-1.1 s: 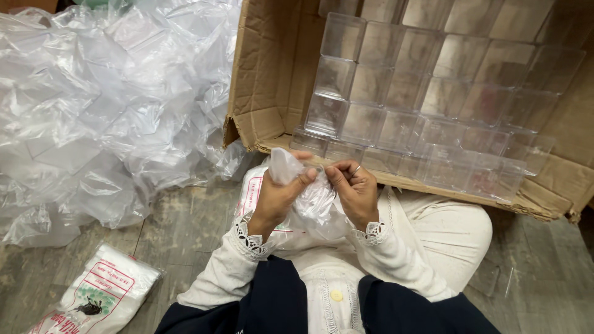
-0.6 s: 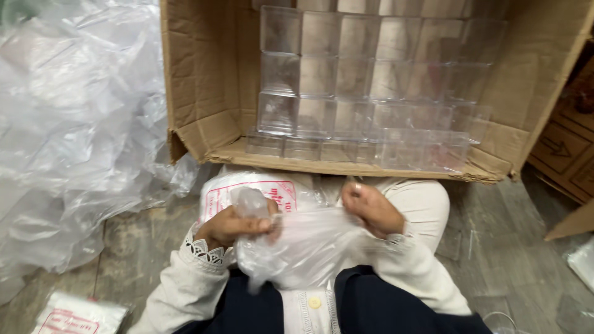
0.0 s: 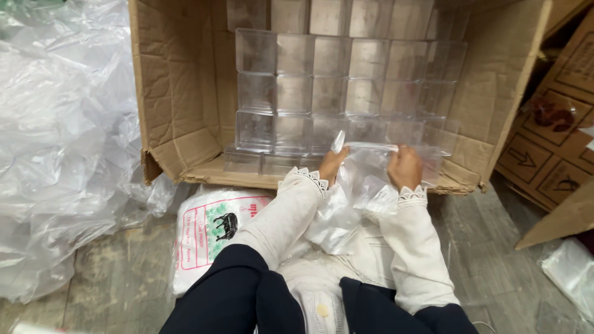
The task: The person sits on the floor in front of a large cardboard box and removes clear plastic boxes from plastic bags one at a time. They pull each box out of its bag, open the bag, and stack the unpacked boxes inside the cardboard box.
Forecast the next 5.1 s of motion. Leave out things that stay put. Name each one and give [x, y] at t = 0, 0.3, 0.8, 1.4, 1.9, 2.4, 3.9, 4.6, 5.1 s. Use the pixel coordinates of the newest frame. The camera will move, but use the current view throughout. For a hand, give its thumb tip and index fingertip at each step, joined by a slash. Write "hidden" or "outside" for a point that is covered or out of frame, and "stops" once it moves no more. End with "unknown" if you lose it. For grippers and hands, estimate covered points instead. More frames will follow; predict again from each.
thin clear plastic bag: [353, 195] [313, 208] [235, 241] [44, 172] outside stops
clear plastic box: [369, 162] [310, 176] [232, 237] [40, 162] outside stops
thin clear plastic bag: hidden hidden hidden hidden [128, 201] [233, 205] [372, 173] [257, 210] [17, 114]
clear plastic box: [427, 165] [427, 165] hidden hidden hidden hidden [386, 170] [232, 218] [1, 103]
left hand: [351, 145]/[354, 149] [279, 160]/[283, 157] [209, 226]/[225, 221] [9, 155]/[33, 160] [99, 177]/[106, 163] [231, 190]/[229, 187] [355, 154]/[358, 159] [226, 207]/[240, 203] outside
right hand: [392, 147]/[395, 145] [334, 179]/[329, 181] [253, 184]/[245, 187] [249, 204]/[252, 205] [217, 196]/[218, 181] [264, 178]/[262, 178] [411, 170]/[405, 175] [257, 173]/[256, 180] [290, 179]/[292, 187]

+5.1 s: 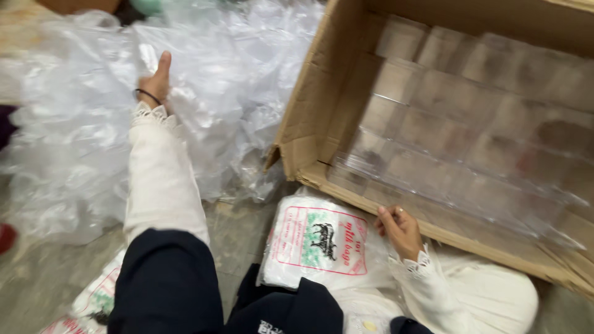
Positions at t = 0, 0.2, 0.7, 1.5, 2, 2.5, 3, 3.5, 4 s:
thin clear plastic bag: hidden [225, 149] [345, 231] [334, 261] [340, 170] [305, 240] [324, 252] [188, 54] hidden
clear plastic box: hidden hidden hidden hidden [363, 152] [312, 215] [314, 247] [167, 17] hidden
left hand: [161, 46]/[149, 59] [224, 127]/[231, 128] [353, 214]/[351, 212] [304, 217]/[310, 224] [351, 131]/[347, 128] [294, 209]/[286, 198] [305, 239]/[316, 226] outside [269, 136]/[288, 126]
right hand: [383, 211]/[381, 219] [372, 214]/[371, 219] [368, 227]/[365, 217] [395, 236]/[391, 232] [385, 154]/[390, 144] [336, 218]/[334, 217] [323, 200]/[318, 196] [358, 198]/[355, 201] [311, 203]/[322, 167]

